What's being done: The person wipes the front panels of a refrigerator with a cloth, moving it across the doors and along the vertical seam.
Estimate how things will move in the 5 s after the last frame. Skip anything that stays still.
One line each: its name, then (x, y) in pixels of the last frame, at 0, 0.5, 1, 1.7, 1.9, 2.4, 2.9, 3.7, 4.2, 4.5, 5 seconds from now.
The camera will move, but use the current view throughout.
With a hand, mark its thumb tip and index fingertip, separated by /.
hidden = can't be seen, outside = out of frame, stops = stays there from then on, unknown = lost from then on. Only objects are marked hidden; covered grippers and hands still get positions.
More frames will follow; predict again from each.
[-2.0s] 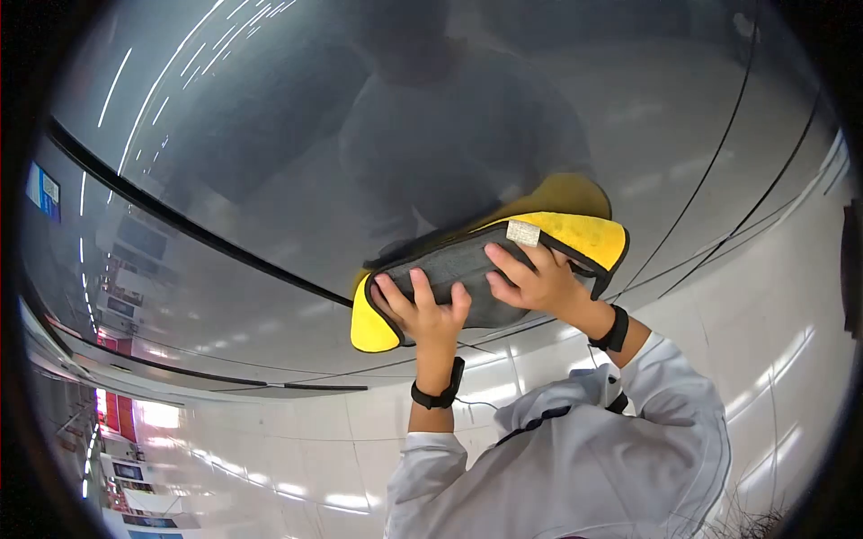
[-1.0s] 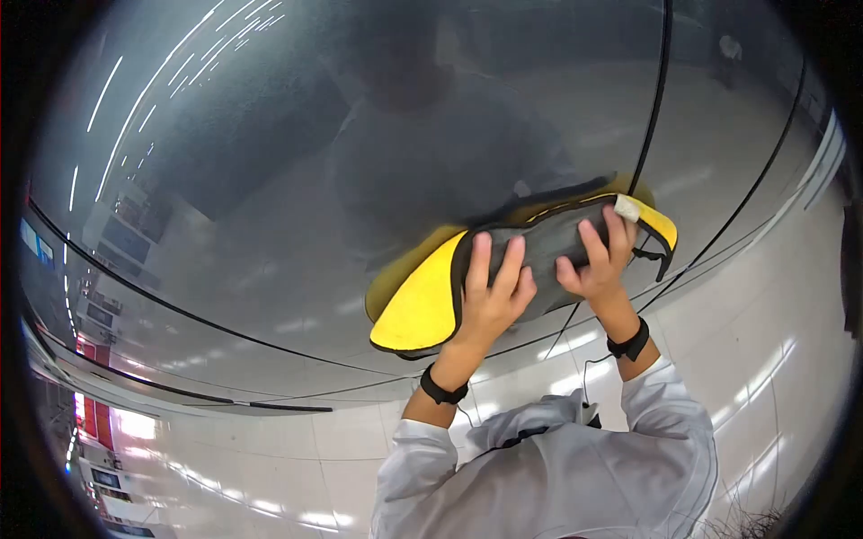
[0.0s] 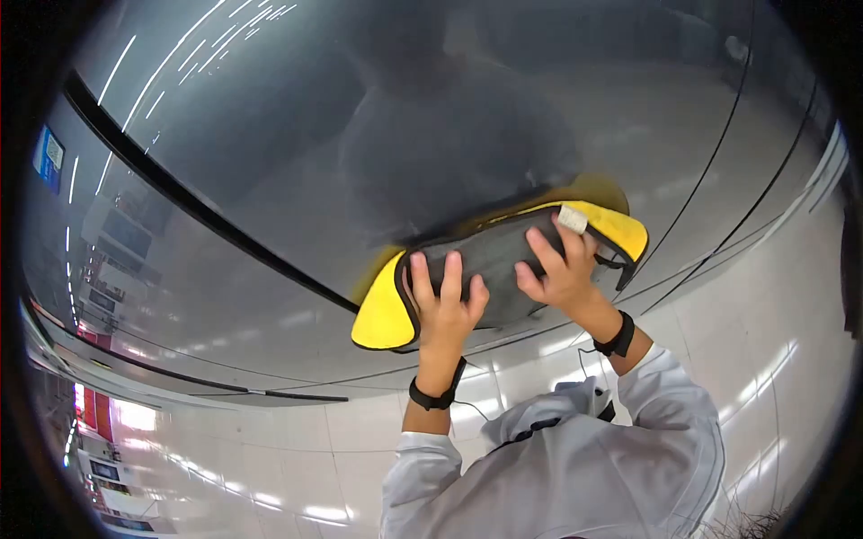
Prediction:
gray and yellow microfiber cloth: (496, 269) (506, 301) (513, 301) (516, 300) (512, 300) (507, 293) (534, 280) (537, 271) (563, 262) (536, 258) (531, 279)
left hand: (475, 276)/(452, 253) (493, 304)/(476, 290) (499, 307)/(480, 292) (499, 308)/(483, 295) (497, 306)/(484, 292) (480, 313)/(476, 292) (509, 296)/(493, 275) (503, 283)/(477, 271) (541, 272)/(528, 253) (519, 264)/(488, 242) (516, 287)/(488, 274)
right hand: (521, 262)/(529, 231) (526, 297)/(527, 279) (534, 295)/(530, 281) (535, 294)/(534, 279) (534, 292)/(534, 277) (538, 283)/(547, 265) (570, 259)/(591, 236) (562, 261)/(576, 238) (594, 246)/(626, 216) (562, 242)/(611, 200) (556, 267)/(589, 236)

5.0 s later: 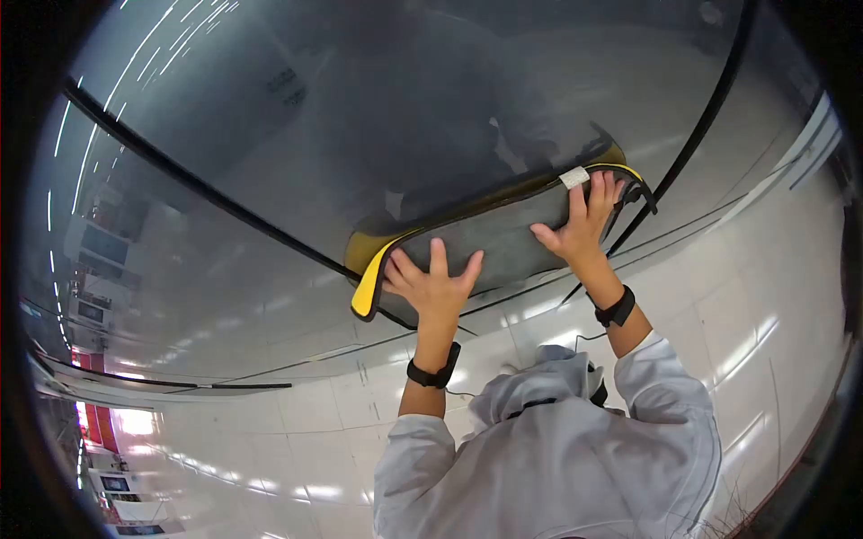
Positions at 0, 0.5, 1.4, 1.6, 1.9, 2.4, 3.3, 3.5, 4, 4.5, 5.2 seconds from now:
gray and yellow microfiber cloth: (496, 243) (526, 226) (533, 237) (546, 233) (544, 232) (499, 231) (493, 235) (496, 233) (462, 263) (481, 247) (489, 208)
left hand: (480, 254)/(433, 239) (504, 233)/(476, 203) (506, 248)/(470, 227) (521, 248)/(486, 222) (513, 242)/(464, 210) (459, 251)/(404, 229) (456, 253)/(388, 227) (462, 248)/(404, 224) (435, 280)/(358, 268) (432, 272)/(334, 266) (451, 235)/(372, 206)
right hand: (531, 226)/(574, 181) (578, 195)/(632, 148) (577, 217)/(627, 168) (598, 212)/(656, 161) (603, 200)/(667, 143) (555, 214)/(613, 151) (550, 211)/(613, 147) (545, 212)/(623, 141) (503, 239)/(585, 169) (509, 239)/(553, 179) (534, 198)/(600, 124)

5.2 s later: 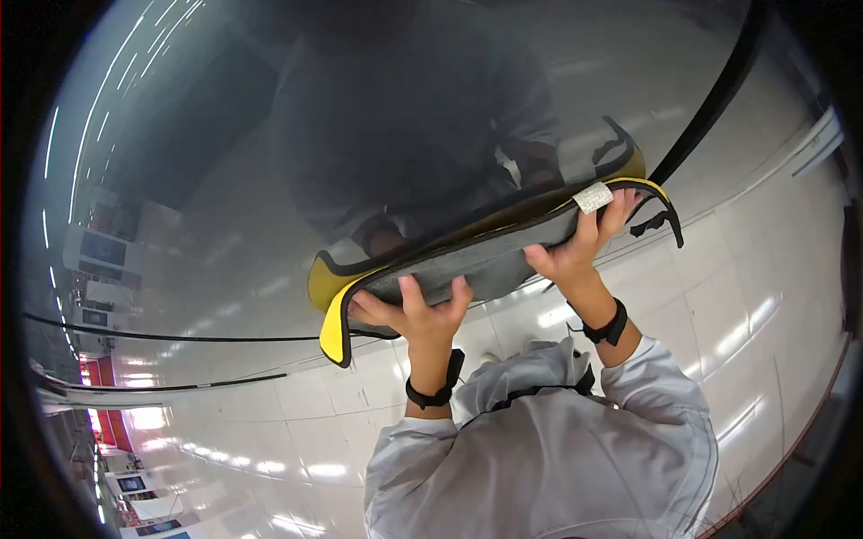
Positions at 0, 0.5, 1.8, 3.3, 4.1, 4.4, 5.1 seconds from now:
gray and yellow microfiber cloth: (488, 265) (479, 278) (552, 254) (459, 272) (521, 270) (519, 260) (519, 261)
left hand: (459, 276)/(403, 273) (448, 288)/(403, 282) (516, 256)/(470, 242) (438, 272)/(369, 269) (496, 271)/(468, 264) (492, 264)/(452, 258) (491, 267)/(457, 260)
right hand: (522, 252)/(578, 198) (514, 260)/(573, 213) (591, 230)/(642, 177) (503, 234)/(564, 173) (548, 244)/(596, 206) (553, 231)/(607, 187) (552, 239)/(610, 193)

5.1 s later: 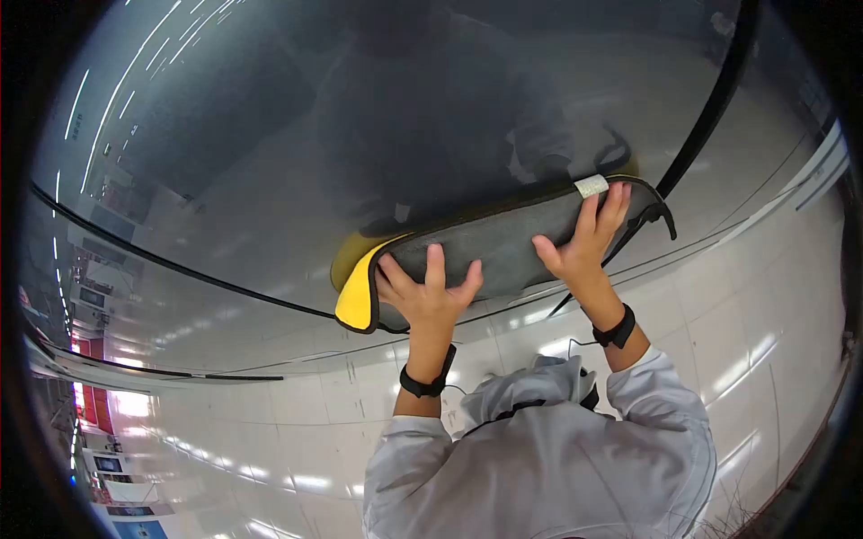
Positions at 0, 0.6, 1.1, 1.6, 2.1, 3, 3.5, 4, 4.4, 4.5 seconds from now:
gray and yellow microfiber cloth: (499, 252) (493, 245) (486, 243) (482, 269) (488, 237) (483, 245) (487, 272) (502, 246) (500, 273) (503, 274)
left hand: (474, 261)/(437, 243) (470, 258)/(423, 236) (461, 254)/(415, 235) (460, 274)/(424, 260) (457, 251)/(409, 229) (455, 257)/(406, 237) (462, 274)/(426, 259) (469, 252)/(421, 230) (477, 276)/(444, 261) (479, 275)/(447, 259)
right hand: (534, 235)/(590, 188) (533, 226)/(590, 175) (526, 225)/(587, 171) (512, 251)/(560, 212) (530, 215)/(583, 160) (530, 220)/(585, 170) (522, 250)/(566, 212) (548, 216)/(604, 166) (533, 253)/(576, 218) (535, 254)/(578, 218)

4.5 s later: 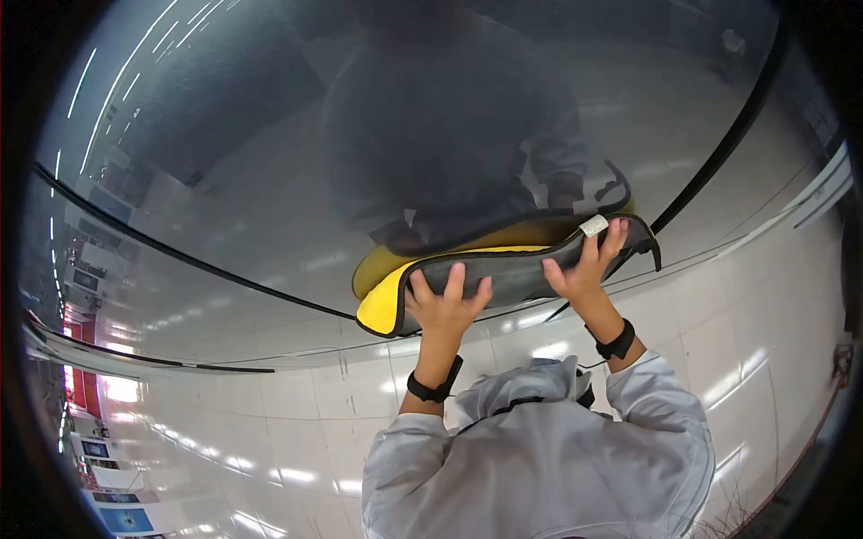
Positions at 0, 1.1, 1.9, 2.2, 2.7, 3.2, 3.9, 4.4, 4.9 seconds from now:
gray and yellow microfiber cloth: (512, 278) (470, 281) (532, 270) (540, 261) (580, 235) (576, 219) (575, 248) (581, 246) (618, 199)
left hand: (487, 277)/(458, 260) (445, 282)/(397, 265) (493, 275)/(461, 259) (505, 266)/(471, 252) (540, 249)/(515, 219) (555, 233)/(542, 189) (554, 248)/(550, 220) (557, 249)/(553, 222) (581, 205)/(583, 163)
right hand: (544, 259)/(590, 226) (517, 258)/(562, 219) (567, 252)/(610, 215) (572, 244)/(602, 214) (618, 217)/(667, 176) (638, 194)/(704, 151) (613, 230)/(643, 186) (618, 228)/(641, 181) (657, 174)/(692, 120)

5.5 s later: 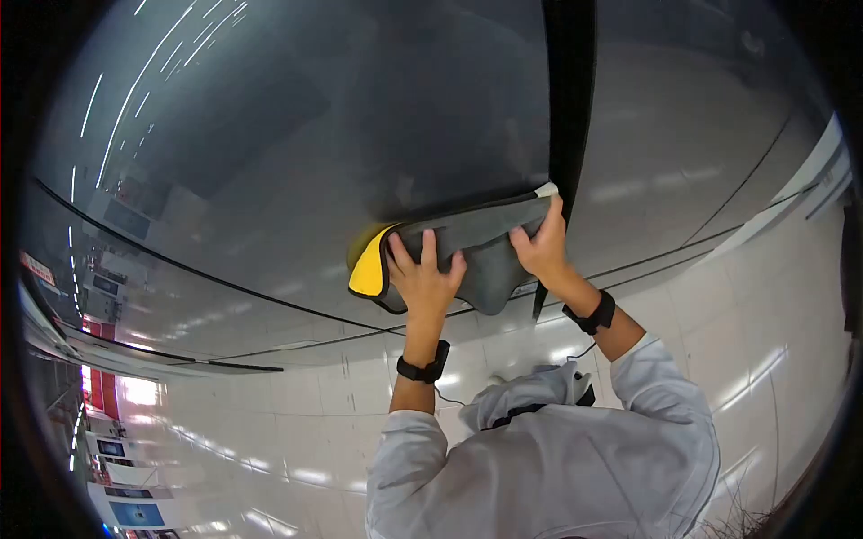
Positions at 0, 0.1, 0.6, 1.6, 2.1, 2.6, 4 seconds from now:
gray and yellow microfiber cloth: (469, 251) (467, 238) (456, 224) (434, 182) (455, 227) (464, 250) (679, 179)
left hand: (457, 252)/(426, 229) (453, 247)/(421, 221) (446, 228)/(405, 199) (424, 187)/(382, 144) (449, 233)/(416, 201) (463, 253)/(444, 228) (643, 198)/(630, 163)
right hand: (518, 226)/(543, 177) (520, 214)/(545, 160) (518, 194)/(553, 144) (515, 120)/(558, 57) (519, 192)/(559, 144) (532, 217)/(563, 184) (720, 187)/(733, 143)

